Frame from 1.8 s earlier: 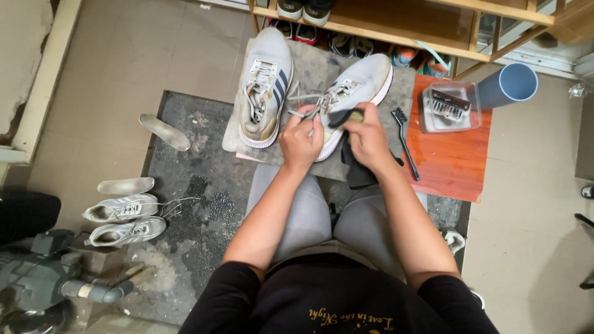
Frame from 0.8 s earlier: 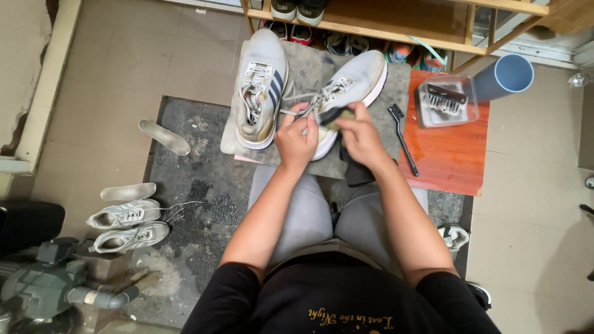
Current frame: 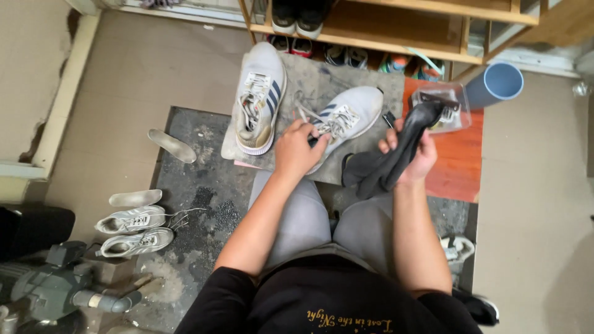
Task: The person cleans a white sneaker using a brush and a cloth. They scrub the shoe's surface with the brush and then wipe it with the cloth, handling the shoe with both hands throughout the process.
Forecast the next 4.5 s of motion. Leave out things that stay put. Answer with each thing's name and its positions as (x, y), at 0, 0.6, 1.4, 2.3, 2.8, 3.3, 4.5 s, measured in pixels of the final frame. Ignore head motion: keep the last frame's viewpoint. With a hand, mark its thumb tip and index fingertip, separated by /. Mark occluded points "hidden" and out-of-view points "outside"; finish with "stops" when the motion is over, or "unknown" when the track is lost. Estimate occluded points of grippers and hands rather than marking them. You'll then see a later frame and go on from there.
green and dark grey cloth: (388, 156) (365, 157) (365, 160) (365, 160) (361, 158) (323, 166) (337, 172)
left hand: (326, 138)/(315, 137) (328, 124)/(337, 123) (322, 123)/(325, 122) (302, 115)/(309, 113) (313, 121)/(307, 110) (319, 160)/(304, 129) (307, 153)/(301, 134)
right hand: (427, 132)/(406, 124) (373, 137)/(378, 146) (375, 136)/(377, 140) (376, 137)/(378, 143) (373, 132)/(374, 140) (325, 172)/(322, 170) (295, 156)/(309, 162)

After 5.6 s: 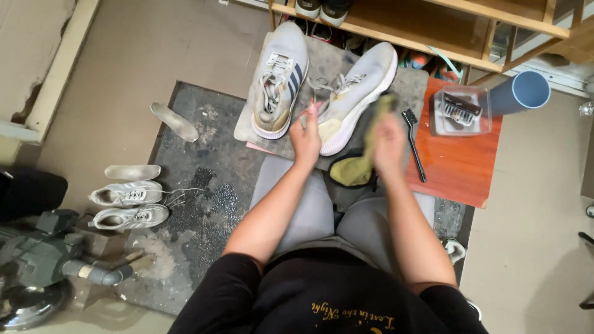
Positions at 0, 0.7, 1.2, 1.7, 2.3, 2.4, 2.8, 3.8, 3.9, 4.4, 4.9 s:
white sneaker with navy stripes: (355, 95) (362, 88) (370, 84) (364, 85) (362, 89) (361, 86) (339, 112) (332, 109) (337, 108) (352, 104) (351, 85)
green and dark grey cloth: (362, 153) (352, 146) (360, 142) (350, 140) (353, 144) (358, 145) (366, 134) (361, 122) (364, 121) (357, 139) (349, 139)
left hand: (311, 108)/(320, 105) (321, 106)/(329, 105) (341, 112)/(348, 113) (325, 102)/(336, 101) (324, 105)/(336, 104) (326, 109)/(336, 109) (302, 127)/(314, 123) (294, 125)/(305, 121) (301, 125)/(311, 127) (314, 122)/(318, 135) (323, 96)/(324, 107)
right hand: (382, 124)/(380, 122) (355, 119)/(350, 109) (366, 108)/(364, 108) (350, 130)/(352, 128) (355, 130)/(356, 117) (363, 114)/(360, 105) (376, 80)/(383, 67) (371, 56)/(368, 54) (371, 65)/(374, 59) (357, 128)/(354, 133) (332, 147)/(338, 132)

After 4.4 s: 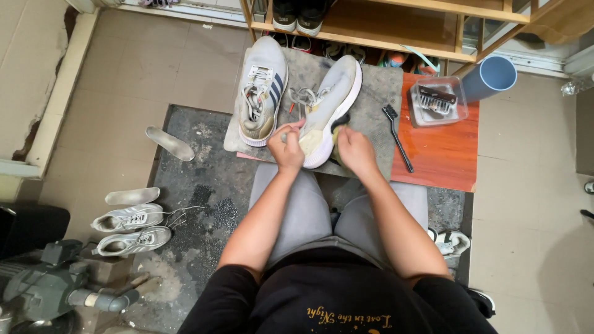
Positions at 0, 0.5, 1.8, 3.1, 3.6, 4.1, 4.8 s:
white sneaker with navy stripes: (330, 107) (326, 88) (330, 98) (331, 95) (332, 97) (334, 95) (326, 95)
green and dark grey cloth: (340, 139) (328, 138) (352, 145) (364, 110) stops
left hand: (296, 127)/(302, 139) (301, 101)/(304, 113) (308, 122)/(295, 136) (314, 128)/(300, 142) (314, 129)/(300, 142) (318, 130)/(303, 142) (303, 126)/(288, 123)
right hand: (339, 129)/(338, 135) (316, 149)/(320, 135) (346, 143)/(343, 144) (338, 114)/(339, 116) (346, 106)/(342, 106) (341, 104)/(344, 107) (386, 130)/(397, 137)

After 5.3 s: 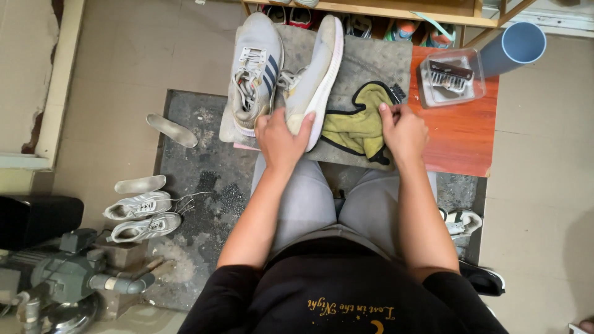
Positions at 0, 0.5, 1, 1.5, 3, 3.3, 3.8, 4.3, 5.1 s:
white sneaker with navy stripes: (316, 82) (326, 85) stops
green and dark grey cloth: (362, 125) (356, 123) (327, 130) (340, 143) (337, 136) (332, 129) stops
left hand: (313, 119)/(286, 112) (318, 107)/(301, 110) (316, 106)/(303, 107) (311, 105)/(301, 100) (311, 105)/(299, 111) stops
right hand: (383, 106)/(391, 113) (382, 95)/(388, 89) (334, 126)/(330, 122) (328, 156)/(329, 153) (341, 116)/(336, 109) (331, 144)/(318, 136) (335, 130)/(327, 123) (339, 121)/(332, 115) (341, 119)/(334, 114)

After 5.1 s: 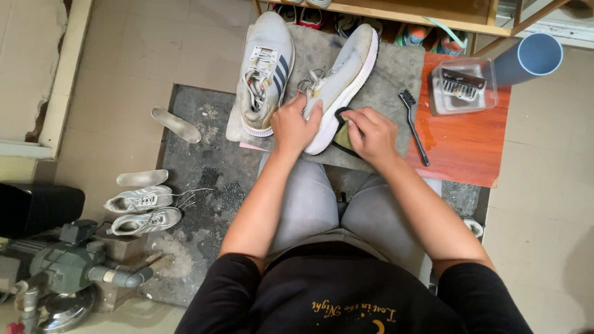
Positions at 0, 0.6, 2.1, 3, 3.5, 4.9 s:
white sneaker with navy stripes: (341, 83) (338, 84) (335, 81) (343, 54) (342, 40) (362, 73)
green and dark grey cloth: (346, 134) (367, 133) (361, 133) (352, 125) (343, 134) (367, 132)
left hand: (321, 104)/(308, 112) (316, 102)/(305, 111) (315, 101)/(305, 113) (319, 89)/(312, 107) (317, 78)/(313, 98) (341, 119)/(334, 131)
right hand: (350, 120)/(343, 115) (339, 128)/(339, 123) (337, 112)/(342, 111) (353, 99)/(357, 101) (354, 115)/(357, 122) (398, 44)/(400, 53)

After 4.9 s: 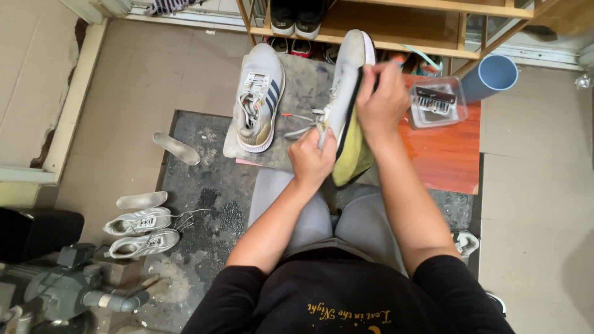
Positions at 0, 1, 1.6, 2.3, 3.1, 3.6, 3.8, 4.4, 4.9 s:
white sneaker with navy stripes: (343, 93) (324, 93) (321, 116) (321, 118) (321, 119) (330, 120) stops
green and dark grey cloth: (351, 144) (348, 140) (353, 148) (334, 158) (338, 157) stops
left hand: (327, 133)/(321, 144) (304, 121)/(298, 138) (301, 132)/(291, 144) (301, 134)/(288, 145) (302, 136)/(289, 147) (309, 141)/(303, 142) (312, 142)/(306, 141) (311, 143)/(305, 143) (311, 142)/(304, 147)
right hand: (372, 67)/(375, 74) (353, 136)/(352, 126) (391, 122)/(401, 108) (340, 146)/(347, 123) (353, 139)/(353, 129) (342, 148)/(338, 141) (343, 151)/(340, 146) (343, 147)/(339, 140) (344, 146)/(339, 138)

